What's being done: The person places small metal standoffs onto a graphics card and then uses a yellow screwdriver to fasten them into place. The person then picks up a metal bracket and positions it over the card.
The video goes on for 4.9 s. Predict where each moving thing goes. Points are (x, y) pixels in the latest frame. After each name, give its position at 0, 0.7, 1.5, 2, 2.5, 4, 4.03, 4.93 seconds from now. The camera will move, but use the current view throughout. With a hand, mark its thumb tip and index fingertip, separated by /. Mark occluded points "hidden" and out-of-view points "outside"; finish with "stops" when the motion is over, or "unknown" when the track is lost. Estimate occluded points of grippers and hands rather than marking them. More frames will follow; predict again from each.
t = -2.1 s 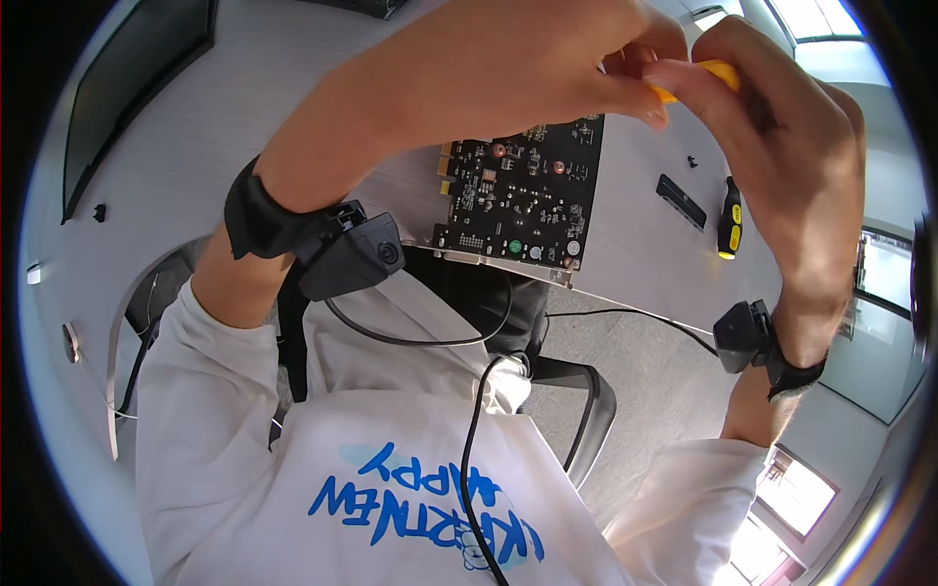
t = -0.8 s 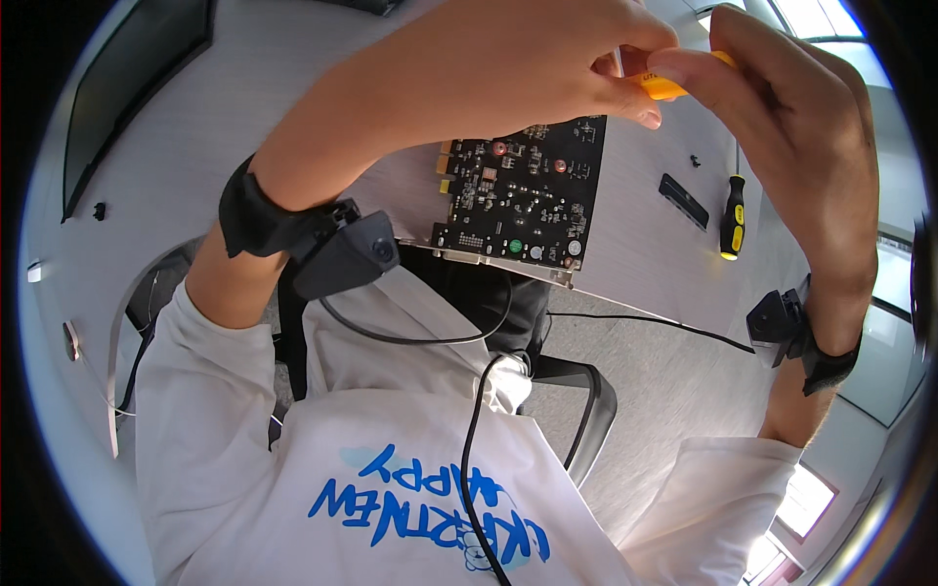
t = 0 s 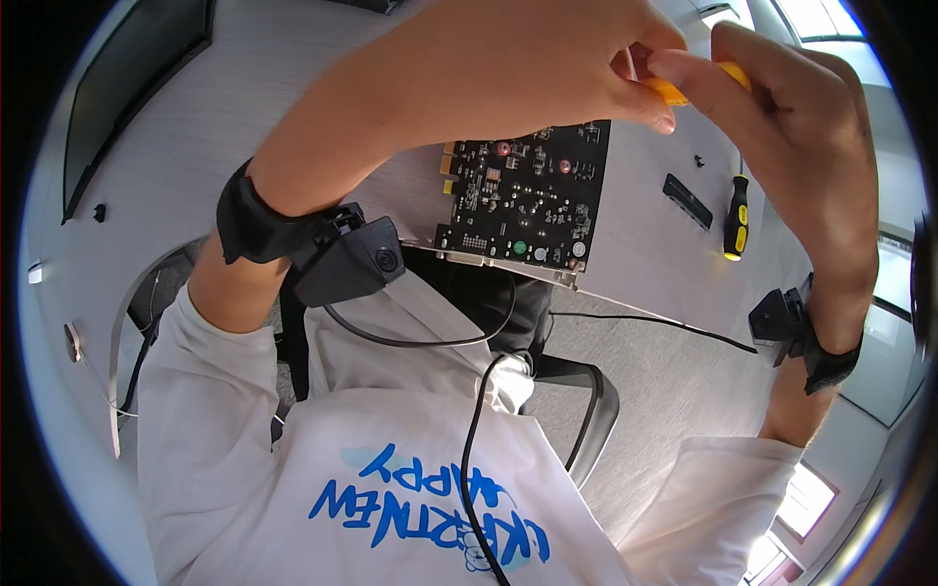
yellow screwdriver: (667, 91) (663, 81) (645, 57) (653, 68) (659, 82) (653, 112) (651, 113) (643, 121)
black graphics card: (526, 171) (526, 171) (526, 171) (526, 171) (526, 171) (523, 149) stops
left hand: (669, 123)/(654, 86) (653, 104)/(654, 66) (655, 102)/(650, 67) (668, 118)/(661, 71) (637, 112)/(641, 68) (490, 128)/(473, 64) (489, 128)/(472, 64) (501, 137)/(472, 73)
right hand: (691, 93)/(695, 56) (679, 98)/(680, 56) (702, 102)/(702, 58) (704, 101)/(702, 55) (697, 77)/(661, 16) (681, 131)/(672, 104) (680, 132)/(668, 103) (673, 121)/(655, 100)

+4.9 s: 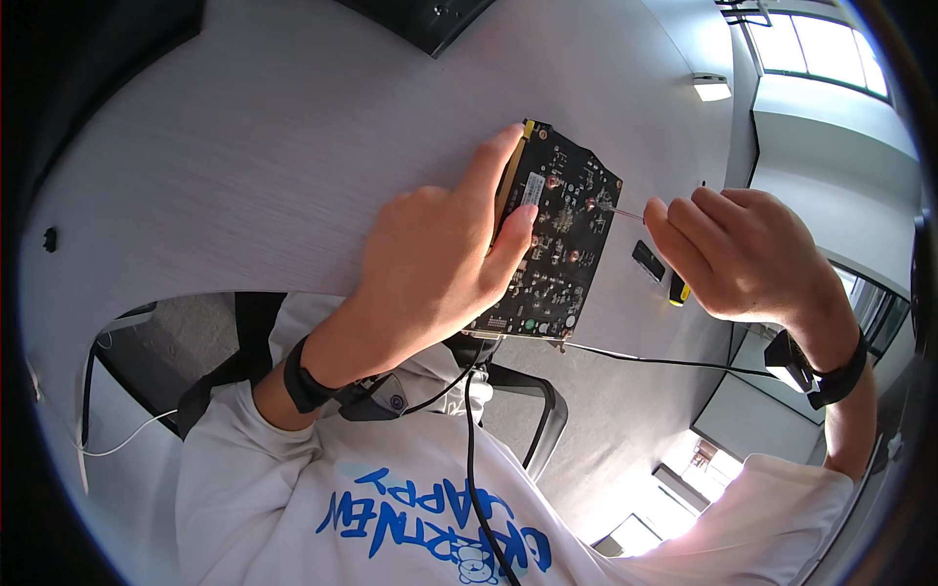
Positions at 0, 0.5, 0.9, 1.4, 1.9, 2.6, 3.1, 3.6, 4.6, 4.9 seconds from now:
yellow screwdriver: (645, 220) (642, 216) (661, 226) (672, 211) (662, 217) (671, 216) (656, 224) (667, 227) (675, 220) (677, 223)
right hand: (667, 223)/(661, 208) (667, 227)/(661, 216) (656, 243)/(655, 226) (657, 212)/(665, 195) (681, 232)/(686, 214) (691, 236)/(667, 194) (689, 240)/(663, 204) (688, 242)/(665, 203) (675, 236)/(681, 223) (698, 240)/(691, 214)

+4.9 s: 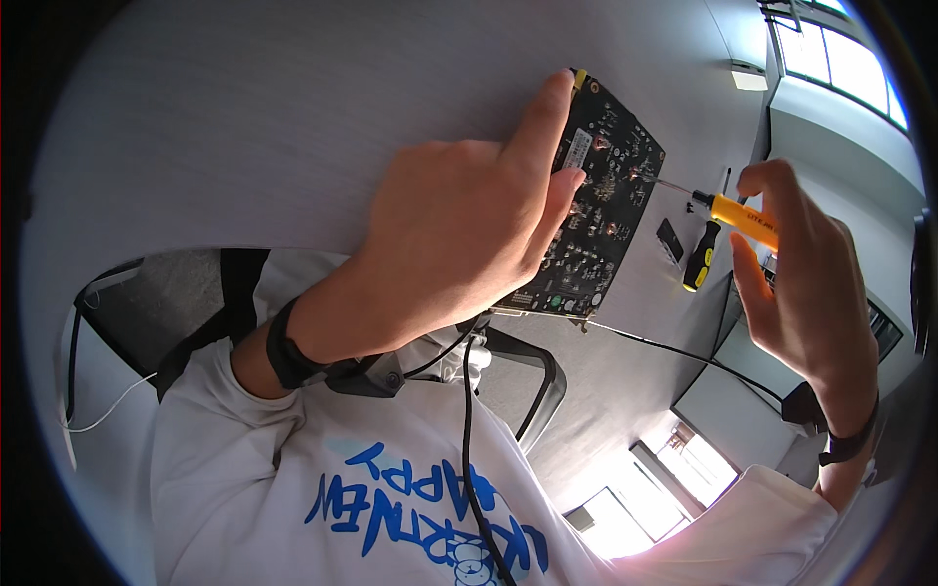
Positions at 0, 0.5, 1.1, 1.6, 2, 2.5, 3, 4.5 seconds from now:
yellow screwdriver: (717, 207) (711, 220) (710, 213) (712, 212) (711, 207) (710, 204) (699, 223) (627, 276)
black graphics card: (589, 201) (588, 202) (591, 200) (590, 200) (589, 198) (586, 197) (588, 201) (569, 197)
left hand: (560, 178)/(560, 83) (565, 178)/(561, 83) (558, 183)/(561, 86) (553, 187)/(561, 85) (551, 185)/(559, 88) (563, 179)/(564, 82) (566, 173)/(562, 85) (555, 184)/(546, 67)
right hand: (735, 229)/(735, 201) (722, 247)/(718, 213) (708, 235)/(723, 223) (707, 234)/(728, 228) (712, 228)/(713, 211) (716, 218)/(721, 217) (697, 237)/(712, 240) (616, 287)/(631, 270)

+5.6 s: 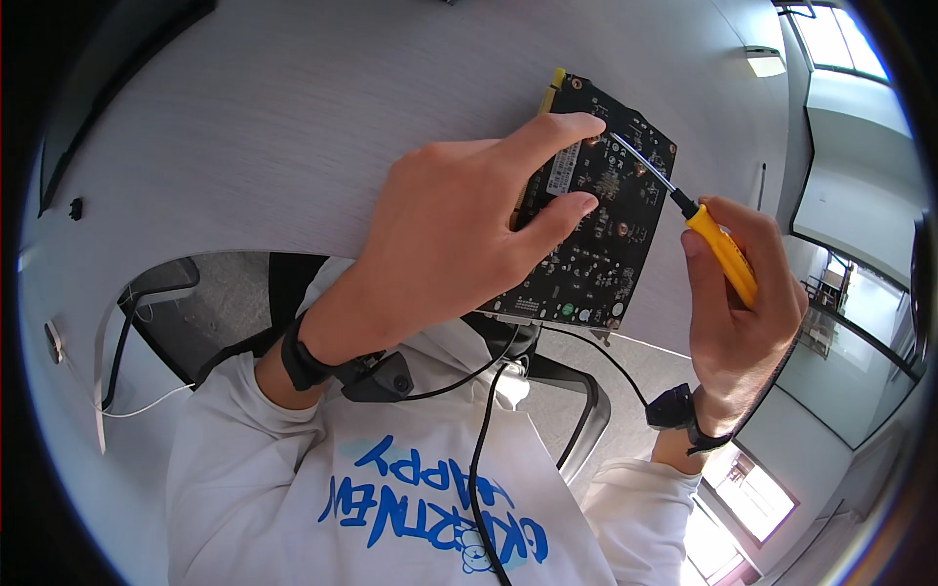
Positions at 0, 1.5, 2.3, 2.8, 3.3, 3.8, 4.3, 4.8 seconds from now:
yellow screwdriver: (698, 217) (690, 155) (685, 130) (669, 140) (695, 113) (694, 115) (683, 110) (688, 120)
left hand: (574, 202)/(578, 129) (585, 198)/(584, 117) (587, 198)/(586, 100) (581, 165)/(617, 84) (656, 155)/(657, 103) (680, 157)/(674, 107) (676, 164)/(683, 108) (692, 157)/(701, 99)
right hand: (689, 228)/(701, 207) (715, 171)/(705, 143) (738, 133)/(714, 54) (673, 99)/(701, 88) (761, 147)/(789, 136) (733, 135)/(750, 111) (746, 132)/(755, 99) (753, 127)/(749, 82)

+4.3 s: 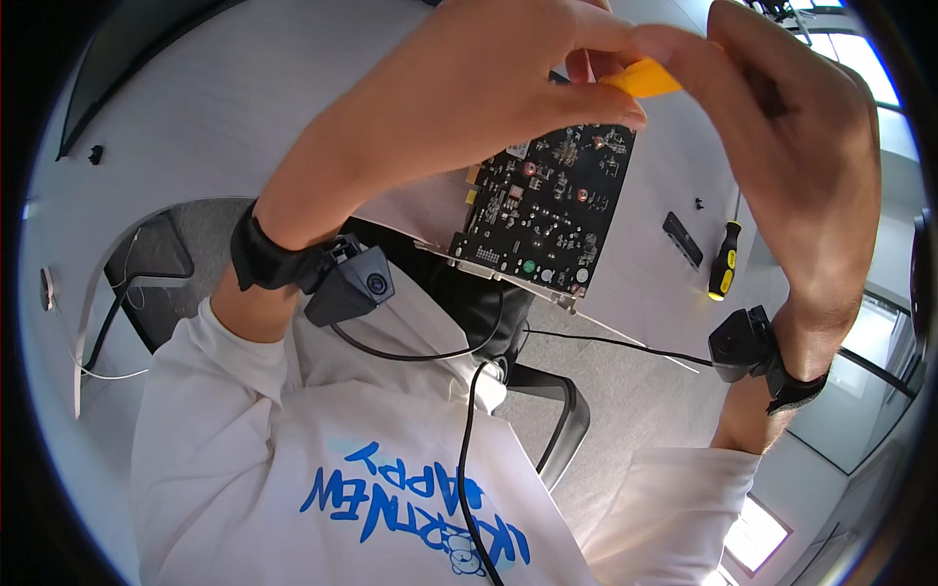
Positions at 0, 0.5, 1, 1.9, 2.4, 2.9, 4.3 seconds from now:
yellow screwdriver: (630, 81) (636, 88) (620, 83) (647, 82) (641, 71) (640, 75) (643, 110)
left hand: (625, 122)/(631, 80) (635, 110)/(644, 68) (641, 106)/(661, 75) (645, 123)/(662, 74) (646, 110)/(640, 51) (651, 112)/(651, 55) (543, 174)/(516, 71)
right hand: (691, 96)/(694, 66) (699, 94)/(690, 56) (697, 79)/(690, 39) (692, 108)/(702, 91) (683, 101)/(682, 69) (689, 105)/(674, 59) (677, 141)/(647, 85)

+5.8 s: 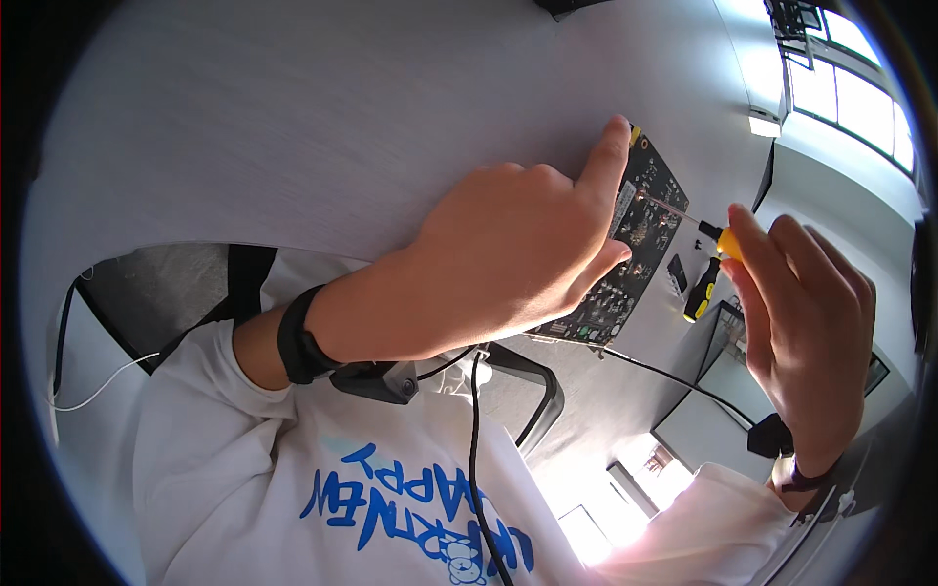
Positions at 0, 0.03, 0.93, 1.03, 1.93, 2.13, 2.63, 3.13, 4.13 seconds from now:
yellow screwdriver: (725, 239) (725, 238) (723, 236) (723, 238) (718, 238) (690, 226) hidden hidden (668, 245)
black graphics card: (624, 243) (624, 242) (634, 240) (634, 240) (615, 247) (596, 250) (588, 249) (586, 255) (599, 258)
left hand: (605, 252)/(601, 136) (604, 253)/(601, 136) (599, 253)/(610, 131) (599, 254)/(610, 130) (610, 250)/(605, 125) (603, 251)/(588, 138) (594, 251)/(584, 136) (590, 260)/(583, 141) (585, 264)/(594, 146)
right hand: (729, 265)/(733, 217) (728, 263)/(733, 217) (718, 252)/(734, 227) (717, 253)/(735, 233) (695, 237)/(726, 238) (678, 228)/(705, 221) (687, 260)/(691, 248) (722, 279)/(740, 279) (682, 277)/(701, 277)

